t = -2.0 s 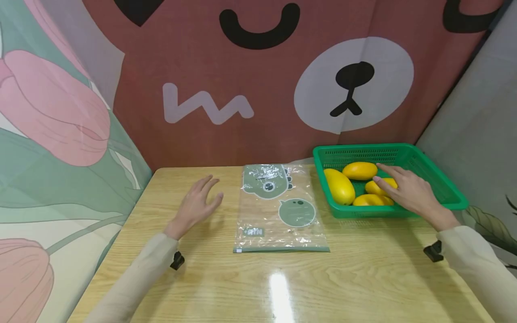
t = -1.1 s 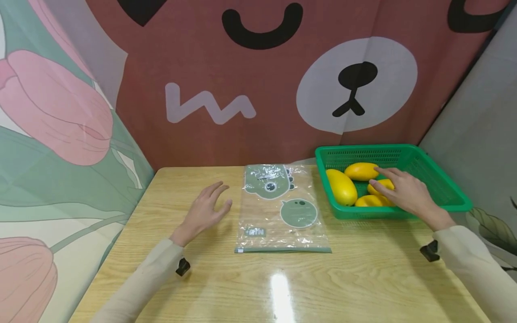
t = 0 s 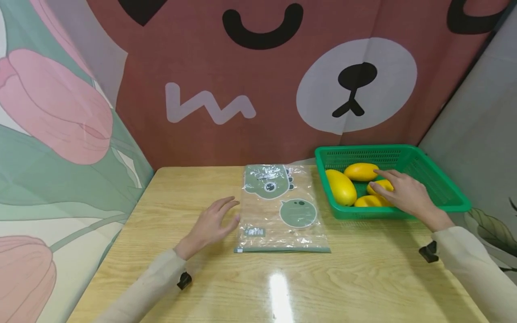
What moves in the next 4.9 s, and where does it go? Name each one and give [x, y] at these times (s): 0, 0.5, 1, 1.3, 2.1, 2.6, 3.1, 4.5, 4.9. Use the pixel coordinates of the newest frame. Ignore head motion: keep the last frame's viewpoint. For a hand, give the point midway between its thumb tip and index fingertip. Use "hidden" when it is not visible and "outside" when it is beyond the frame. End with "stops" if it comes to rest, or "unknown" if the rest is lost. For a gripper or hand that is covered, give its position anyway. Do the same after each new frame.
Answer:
left hand: [241, 210] [247, 219] [251, 232] [252, 240] [253, 250] [253, 246] [255, 246] [259, 225] [259, 224]
right hand: [377, 179] [377, 180] [378, 180] [377, 180] [379, 180] [379, 181] [380, 181] [379, 187] [376, 192]

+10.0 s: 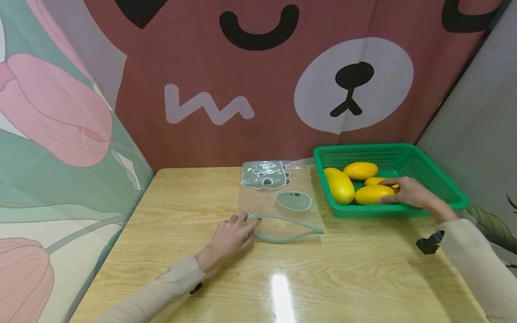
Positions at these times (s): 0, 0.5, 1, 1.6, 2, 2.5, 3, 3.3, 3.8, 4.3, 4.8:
yellow mango: [375, 195] [376, 192] [378, 188] [379, 185] [379, 182] [376, 179] [371, 179] [369, 180] [363, 182] [355, 186] [347, 194]
right hand: [380, 192] [382, 188] [385, 186] [386, 182] [387, 179] [384, 177] [379, 177] [378, 177] [372, 180] [365, 185] [356, 194]

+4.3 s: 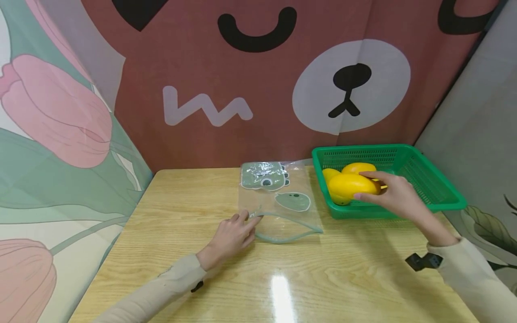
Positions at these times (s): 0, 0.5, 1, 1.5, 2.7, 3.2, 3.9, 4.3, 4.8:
yellow mango: [353, 187] [345, 195] [337, 203] [331, 210] [303, 223] [296, 232] [288, 237] [284, 234] [279, 230]
right hand: [363, 185] [354, 195] [345, 204] [339, 210] [311, 224] [303, 233] [291, 238] [289, 236] [282, 234]

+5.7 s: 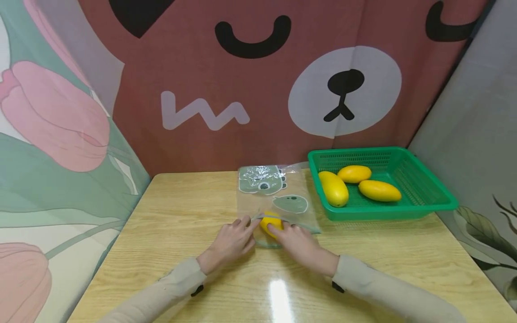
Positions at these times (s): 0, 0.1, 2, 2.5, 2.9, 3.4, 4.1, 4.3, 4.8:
yellow mango: [272, 224] [271, 222] [264, 199] stops
right hand: [279, 231] [278, 229] [265, 222] [268, 236] [268, 239] [270, 245] [276, 244] [277, 242] [282, 236]

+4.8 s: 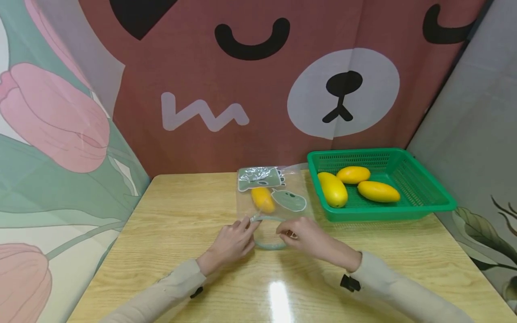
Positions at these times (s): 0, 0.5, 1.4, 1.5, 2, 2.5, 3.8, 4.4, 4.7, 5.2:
right hand: [281, 236] [286, 228] [295, 217] [296, 217] [301, 213] [306, 207] [323, 190] [329, 188] stops

